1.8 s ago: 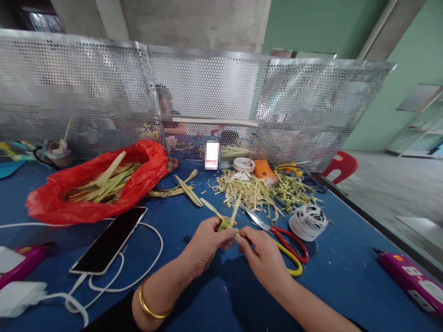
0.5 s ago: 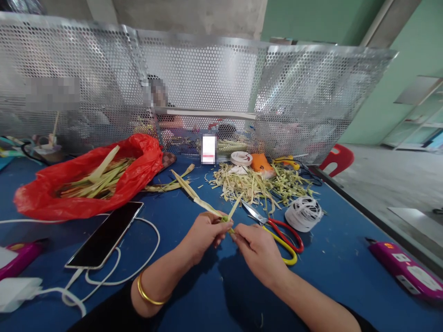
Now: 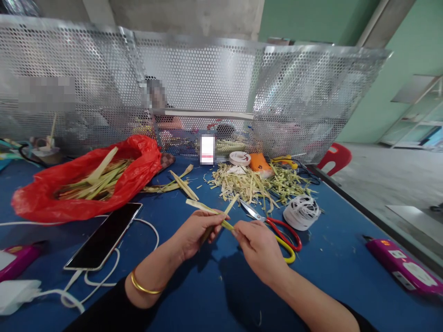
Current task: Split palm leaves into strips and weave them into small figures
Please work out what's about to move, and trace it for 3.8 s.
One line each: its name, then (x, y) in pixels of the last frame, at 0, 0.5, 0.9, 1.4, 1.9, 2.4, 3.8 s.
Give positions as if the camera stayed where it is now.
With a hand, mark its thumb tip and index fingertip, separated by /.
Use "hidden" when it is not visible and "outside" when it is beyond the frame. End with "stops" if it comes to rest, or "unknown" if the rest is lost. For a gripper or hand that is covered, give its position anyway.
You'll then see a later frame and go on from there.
woven palm leaf strip figure: (223, 219) (227, 229) (230, 237) (235, 240) (234, 237) (237, 240) (230, 216)
left hand: (228, 215)/(229, 220) (233, 218)/(235, 232) (238, 227)/(238, 239) (241, 235)/(241, 244) (240, 229)/(239, 238) (244, 230)/(240, 244) (237, 222)/(236, 214)
right hand: (237, 230)/(239, 244) (238, 218)/(235, 225) (236, 221)/(236, 227) (241, 216)/(243, 223) (240, 214)/(244, 224) (244, 211)/(241, 217) (228, 232)/(232, 242)

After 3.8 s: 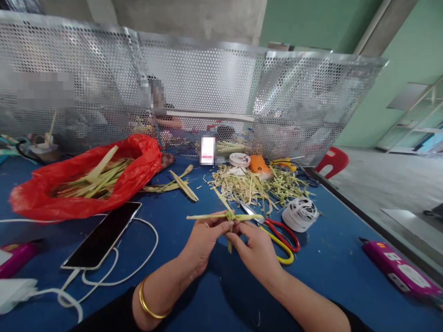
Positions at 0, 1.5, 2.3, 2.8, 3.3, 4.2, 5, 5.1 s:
left hand: (237, 223)/(236, 215) (232, 224)/(228, 214) (235, 223)/(233, 214) (232, 225)/(228, 215) (227, 220)/(229, 216) (235, 219)/(234, 225) (233, 221)/(233, 225) (234, 222)/(234, 227)
right hand: (228, 232)/(232, 243) (230, 240)/(232, 252) (232, 233)/(236, 250) (229, 239)/(231, 251) (233, 231)/(236, 227) (233, 237)/(238, 252) (234, 232)/(236, 248) (237, 222)/(235, 234)

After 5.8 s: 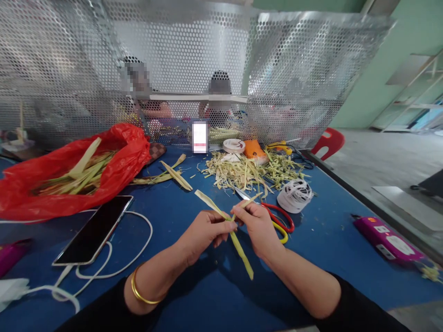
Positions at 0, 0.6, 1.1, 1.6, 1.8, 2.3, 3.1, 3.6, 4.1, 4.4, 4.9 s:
woven palm leaf strip figure: (230, 223) (219, 210) (223, 206) (222, 206) (222, 207) (217, 200) (224, 214) (230, 221) (223, 211) (226, 206) (228, 203)
left hand: (238, 224)/(238, 231) (220, 202)/(226, 206) (227, 207)/(228, 202) (229, 210)/(228, 204) (229, 211)/(226, 203) (220, 204)/(220, 197) (231, 213)/(230, 211) (237, 218)/(235, 218) (227, 205)/(228, 209) (220, 197)/(222, 203) (220, 210)/(223, 205)
right hand: (233, 207)/(234, 214) (244, 201)/(243, 201) (224, 219)/(226, 228) (227, 221)/(228, 233) (226, 222)/(228, 235) (234, 214)/(232, 206) (236, 199)/(235, 211) (235, 198)/(232, 205) (228, 214)/(226, 209) (233, 208)/(232, 211) (239, 201)/(233, 202)

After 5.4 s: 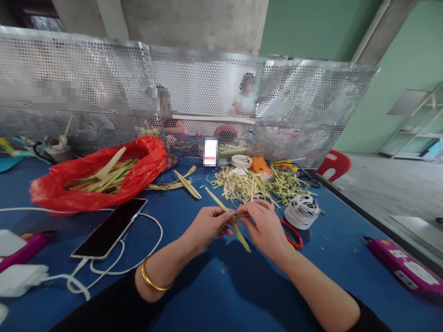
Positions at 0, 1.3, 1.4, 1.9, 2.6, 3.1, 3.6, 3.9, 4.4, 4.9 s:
woven palm leaf strip figure: (233, 218) (237, 234) (233, 226) (230, 215) (234, 217) (235, 214) (220, 203) (231, 213) (239, 222) (238, 220)
left hand: (239, 212)/(239, 221) (247, 228)/(246, 245) (239, 219)/(240, 232) (234, 216)/(237, 208) (241, 221)/(241, 214) (240, 220)/(240, 211) (223, 202)/(220, 201) (237, 217)/(232, 216) (244, 224)/(247, 228) (245, 225)/(242, 221)
right hand: (243, 216)/(238, 217) (243, 219)/(242, 223) (244, 222)/(241, 225) (241, 222)/(237, 227) (236, 228)/(234, 231) (241, 216)/(245, 221) (236, 229)/(231, 211) (241, 222)/(234, 223) (245, 215)/(249, 223) (245, 211)/(249, 221)

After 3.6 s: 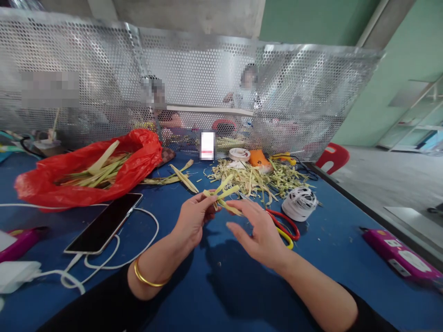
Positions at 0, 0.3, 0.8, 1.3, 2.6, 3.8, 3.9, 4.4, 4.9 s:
woven palm leaf strip figure: (217, 196) (227, 207) (235, 215) (235, 213) (234, 210) (234, 214) (235, 215) (235, 218) (230, 209)
left hand: (220, 196)/(217, 194) (234, 210)/(229, 209) (240, 217)/(244, 221) (242, 218)/(239, 214) (237, 210)/(234, 208) (236, 216)/(236, 212) (237, 217)/(237, 212) (236, 221)/(238, 219) (234, 208)/(232, 208)
right hand: (232, 222)/(227, 205) (237, 216)/(230, 216) (241, 208)/(246, 217) (241, 204)/(246, 214) (245, 201)/(245, 207) (242, 216)/(243, 223) (244, 216)/(244, 222) (241, 215)/(244, 222) (237, 213)/(238, 211)

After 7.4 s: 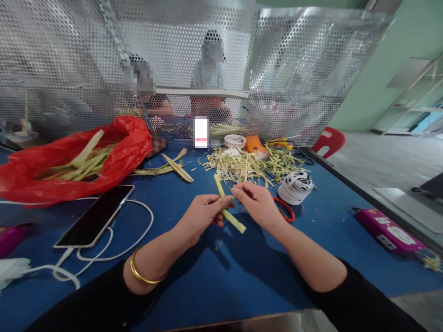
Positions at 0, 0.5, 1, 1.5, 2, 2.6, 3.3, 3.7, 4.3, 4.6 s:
woven palm leaf strip figure: (226, 208) (229, 207) (219, 188) (218, 187) (221, 193) (220, 195) (220, 197) (226, 210) (231, 214) (233, 219)
left hand: (236, 196)/(236, 209) (240, 210)/(231, 218) (228, 194)/(228, 189) (227, 190)/(220, 184) (226, 194)/(220, 188) (231, 195)/(228, 201) (228, 190)/(228, 197) (237, 200)/(233, 214) (240, 212)/(238, 223) (241, 205)/(244, 226)
right hand: (233, 190)/(235, 199) (235, 189)/(240, 201) (223, 206)/(222, 209) (219, 209)/(220, 221) (218, 218)/(222, 232) (229, 204)/(234, 218) (228, 204)/(237, 216) (231, 194)/(235, 204) (234, 191)/(236, 200) (234, 192)/(233, 199)

